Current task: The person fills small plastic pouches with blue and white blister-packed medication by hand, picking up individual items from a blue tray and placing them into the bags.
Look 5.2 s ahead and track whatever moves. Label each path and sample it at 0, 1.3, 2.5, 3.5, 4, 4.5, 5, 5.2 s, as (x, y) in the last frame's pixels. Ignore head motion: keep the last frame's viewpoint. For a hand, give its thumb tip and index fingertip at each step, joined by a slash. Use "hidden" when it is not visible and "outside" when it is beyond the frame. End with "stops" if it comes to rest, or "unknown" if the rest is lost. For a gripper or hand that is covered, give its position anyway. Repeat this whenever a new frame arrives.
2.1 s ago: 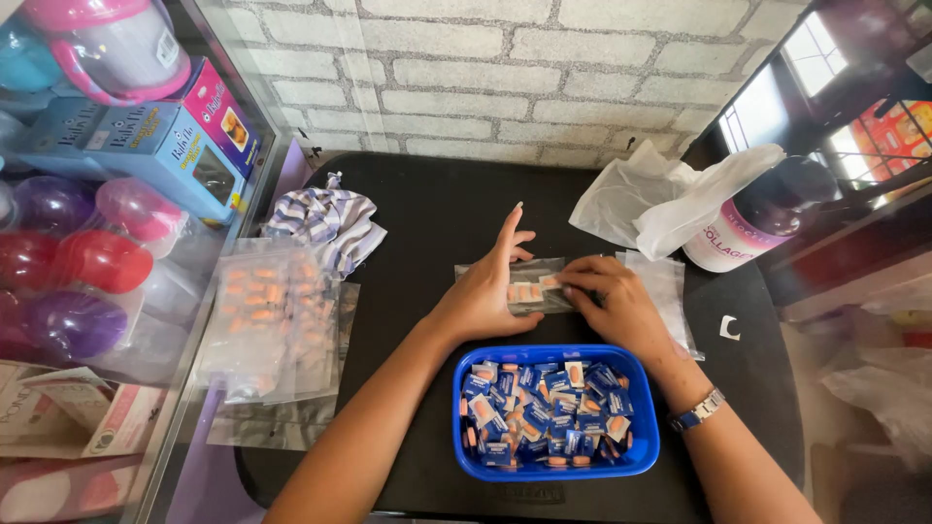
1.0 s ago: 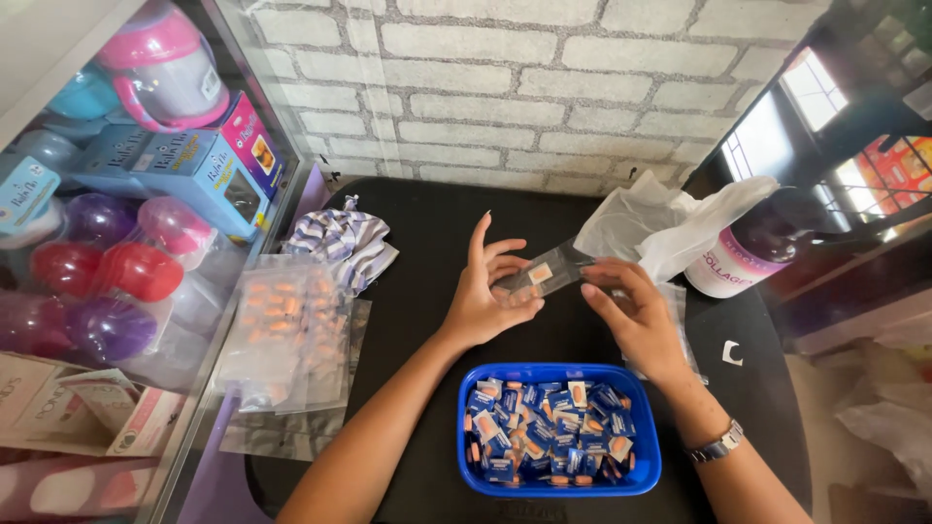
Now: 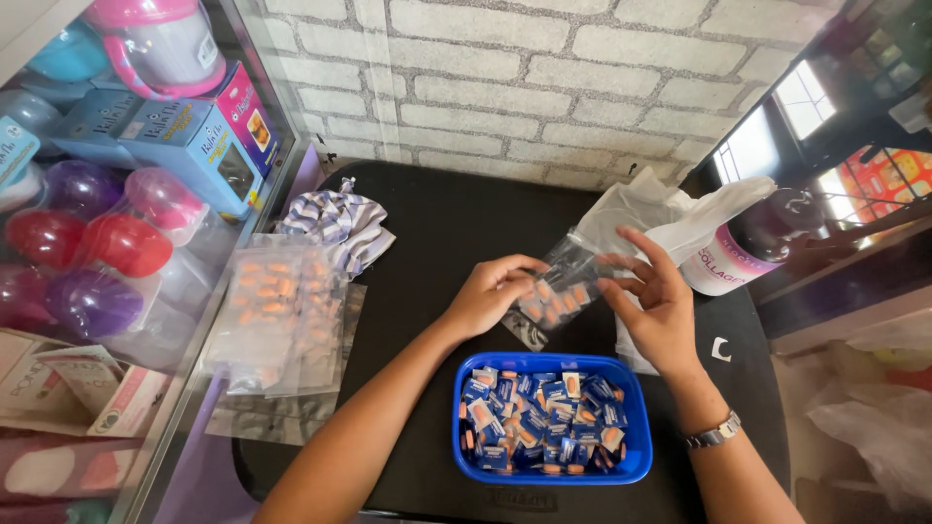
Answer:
clear pouch filled with orange tablets: (553, 298) (533, 239) (537, 258) (533, 297) (528, 289) (521, 286) (490, 255) (467, 239)
left hand: (533, 282)/(546, 268) (511, 247)/(520, 227) (513, 260)/(526, 244) (526, 259)/(527, 258) (513, 255)/(516, 250) (504, 249)/(509, 244) (472, 228)/(468, 217) (430, 227)/(420, 216)
right hand: (604, 288)/(623, 231) (581, 298)/(617, 235) (593, 285)/(601, 238) (551, 268)/(545, 264) (550, 263)/(542, 264) (546, 259)/(535, 262) (555, 241)/(531, 255) (549, 244)/(531, 258)

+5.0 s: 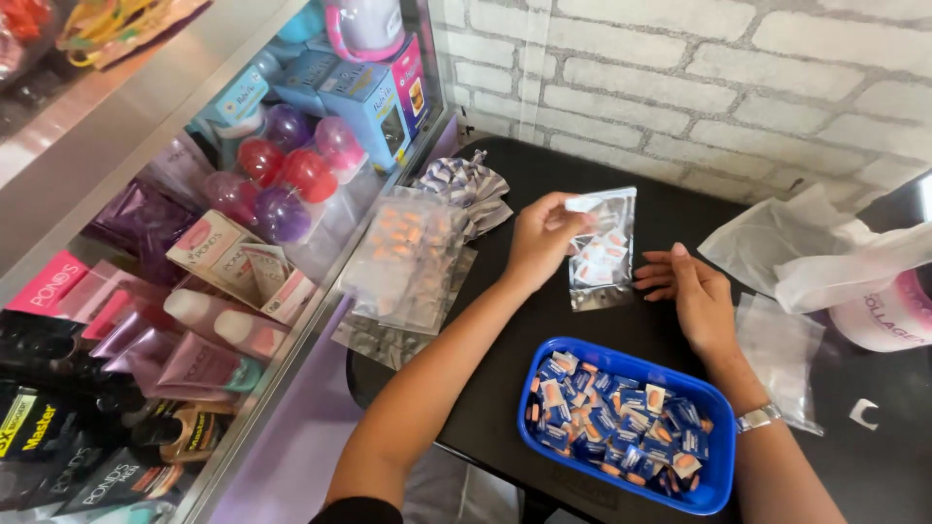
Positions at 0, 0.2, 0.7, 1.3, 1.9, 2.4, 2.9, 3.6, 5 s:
clear pouch filled with orange tablets: (601, 249) (574, 225) (327, 242) (365, 245) (377, 242) (377, 252) (386, 253) stops
flat empty clear plastic pouches: (776, 357) (776, 357) (776, 357) (776, 357) (776, 357) (776, 357) (776, 357) (776, 357) (704, 279)
left hand: (589, 218)/(587, 206) (546, 208)/(538, 196) (328, 285)/(301, 294) (352, 286)/(341, 277) (386, 288)/(374, 278) (395, 299)/(373, 327) (387, 312)/(364, 313) (403, 325)/(374, 326) (638, 287)/(633, 264)
right hand: (679, 248)/(647, 258) (671, 250)/(646, 261) (664, 250)/(643, 260) (661, 248)/(640, 258) (661, 251)/(642, 260) (658, 251)/(639, 261) (657, 256)/(641, 264) (698, 256)/(672, 264) (713, 291)/(718, 282)

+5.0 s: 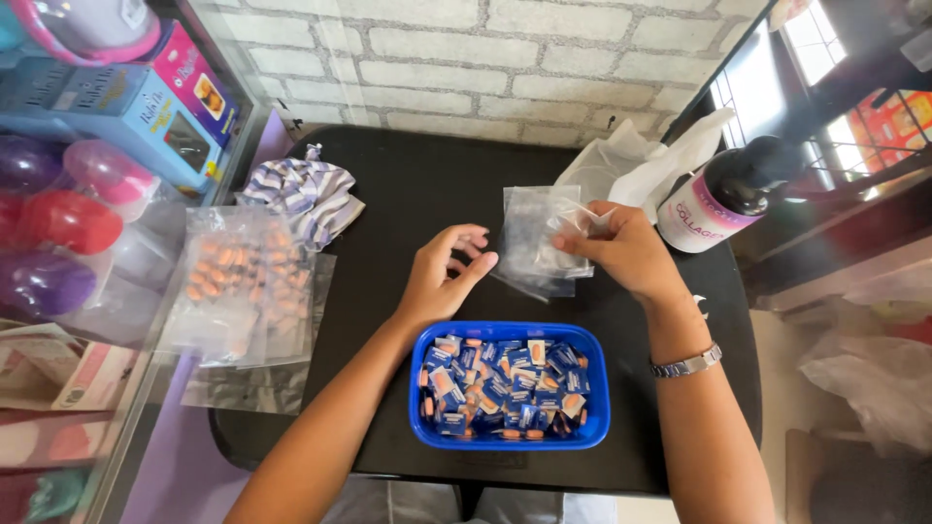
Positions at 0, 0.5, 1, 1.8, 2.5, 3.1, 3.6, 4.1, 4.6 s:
clear zip pouch: (546, 233) (506, 235) (524, 236) (523, 232) (510, 233) (512, 244) (505, 247) (493, 232) (496, 235)
empty clear plastic pouch: hidden (452, 231) (428, 215) (439, 215) (429, 235) stops
flat empty clear plastic pouches: (545, 237) (487, 241) (518, 249) (500, 244) stops
left hand: (492, 258)/(484, 235) (466, 244)/(461, 234) (447, 234)/(433, 219) (474, 244)/(462, 228) (465, 241)/(458, 216) (454, 235)/(454, 226) (443, 230)/(441, 221) (432, 219)/(428, 218) (427, 217)/(429, 215)
right hand: (561, 244)/(564, 234) (525, 240)/(523, 226) (545, 230)/(538, 227) (550, 218)/(536, 220) (546, 233)/(547, 210) (570, 217)/(536, 225) (569, 226)/(549, 226) (568, 219)/(559, 216) (556, 236)/(553, 215)

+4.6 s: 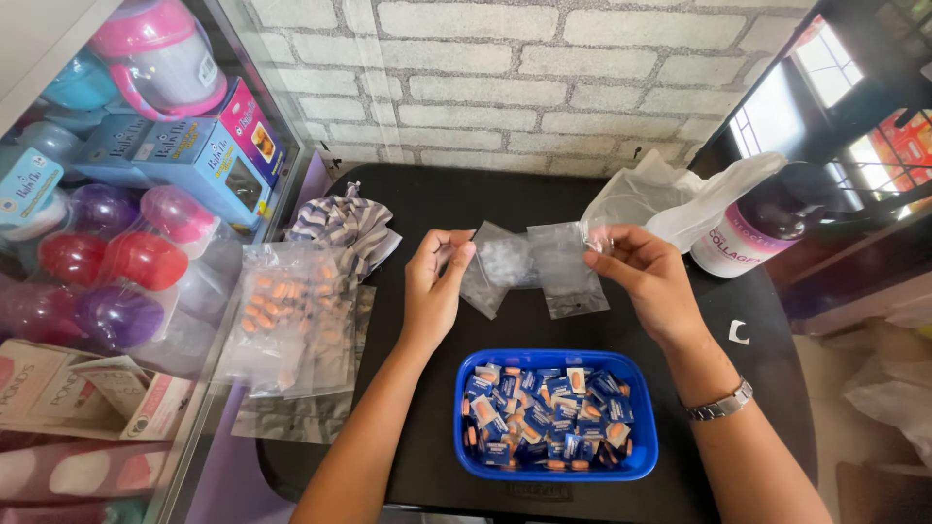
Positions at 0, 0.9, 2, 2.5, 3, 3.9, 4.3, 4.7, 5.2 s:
clear zip pouch: (536, 259) (528, 250) (507, 255) (535, 266) (518, 293) (541, 303) (550, 287) (559, 283) (518, 243)
left hand: (470, 244)/(471, 242) (446, 231)/(453, 244) (513, 272)/(518, 233) (502, 276)/(435, 193) (547, 329)/(540, 244) (533, 323)/(557, 264) (524, 310)/(542, 245) (538, 285)/(552, 235) (509, 263)/(482, 214)
right hand: (594, 259)/(591, 238) (599, 243)/(596, 235) (586, 275)/(561, 269) (578, 280)/(564, 267) (555, 306)/(528, 289) (570, 322)/(524, 304) (588, 311)/(545, 277) (555, 301)/(547, 263) (568, 419)/(557, 375)

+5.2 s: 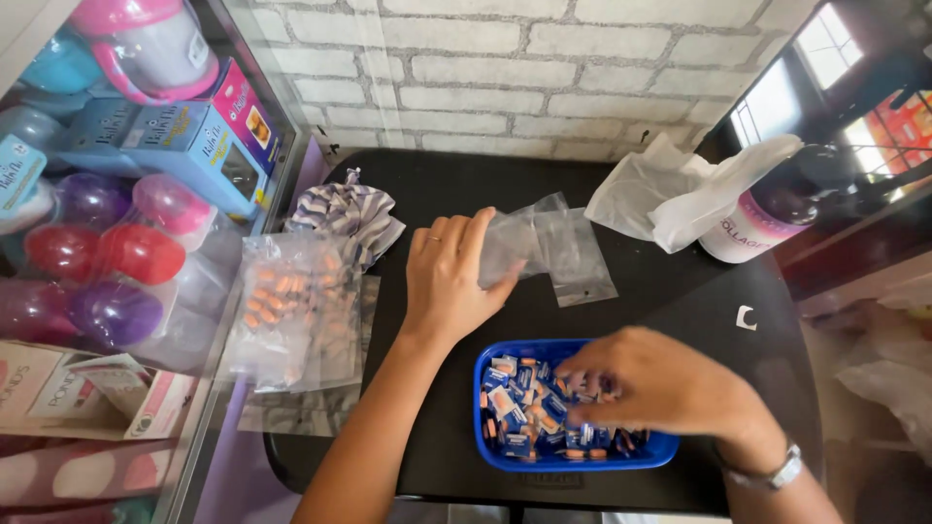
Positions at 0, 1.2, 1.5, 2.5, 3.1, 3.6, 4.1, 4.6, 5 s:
clear zip pouch: (524, 240) (534, 251) (539, 253) (548, 261) (561, 280) stops
handful of blue and white blister-packed tablets: hidden (571, 370) (587, 373) (628, 307) (650, 293) (649, 292) (634, 274) (633, 287) (627, 288)
left hand: (514, 260)/(488, 210) (522, 271)/(502, 224) (524, 272)/(504, 228) (531, 279)/(512, 237) (559, 313)/(529, 253) (553, 313)/(525, 253) (571, 324)/(538, 265) (560, 314)/(530, 258) (562, 315)/(531, 261)
right hand: (575, 420)/(562, 374) (554, 382)/(561, 362) (566, 390)/(542, 344) (622, 291)/(606, 286) (652, 261)/(632, 259) (649, 264)/(634, 264) (633, 274)/(633, 268) (606, 291)/(610, 281) (600, 296)/(602, 285)

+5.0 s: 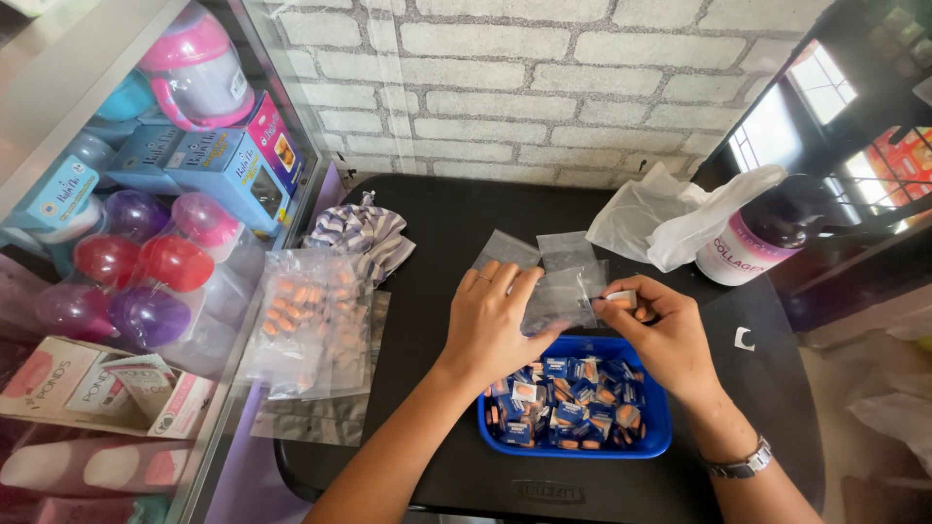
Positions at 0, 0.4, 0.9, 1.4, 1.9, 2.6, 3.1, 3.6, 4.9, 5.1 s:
clear zip pouch: (561, 297) (557, 297) (555, 302) (554, 302) (555, 297) (556, 300) (550, 309) (548, 305) (532, 280) (538, 287)
handful of blue and white blister-packed tablets: (626, 303) (616, 311) (616, 314) (620, 310) (627, 300) (617, 312) hidden hidden (660, 298) (668, 305)
left hand: (565, 327)/(535, 276) (568, 328)/(536, 277) (568, 334)/(540, 285) (565, 329)/(539, 281) (558, 322)/(536, 270) (569, 331)/(541, 283) (568, 345)/(545, 289) (564, 341)/(539, 283) (548, 303)/(520, 259) (553, 311)/(528, 265)
right hand: (600, 310)/(602, 300) (598, 322)/(591, 303) (600, 320)/(587, 309) (601, 312)/(600, 302) (603, 304)/(606, 291) (605, 318)/(592, 306) (606, 320)/(592, 308) (593, 327)/(586, 304) (665, 265)/(647, 261) (672, 263)/(660, 272)

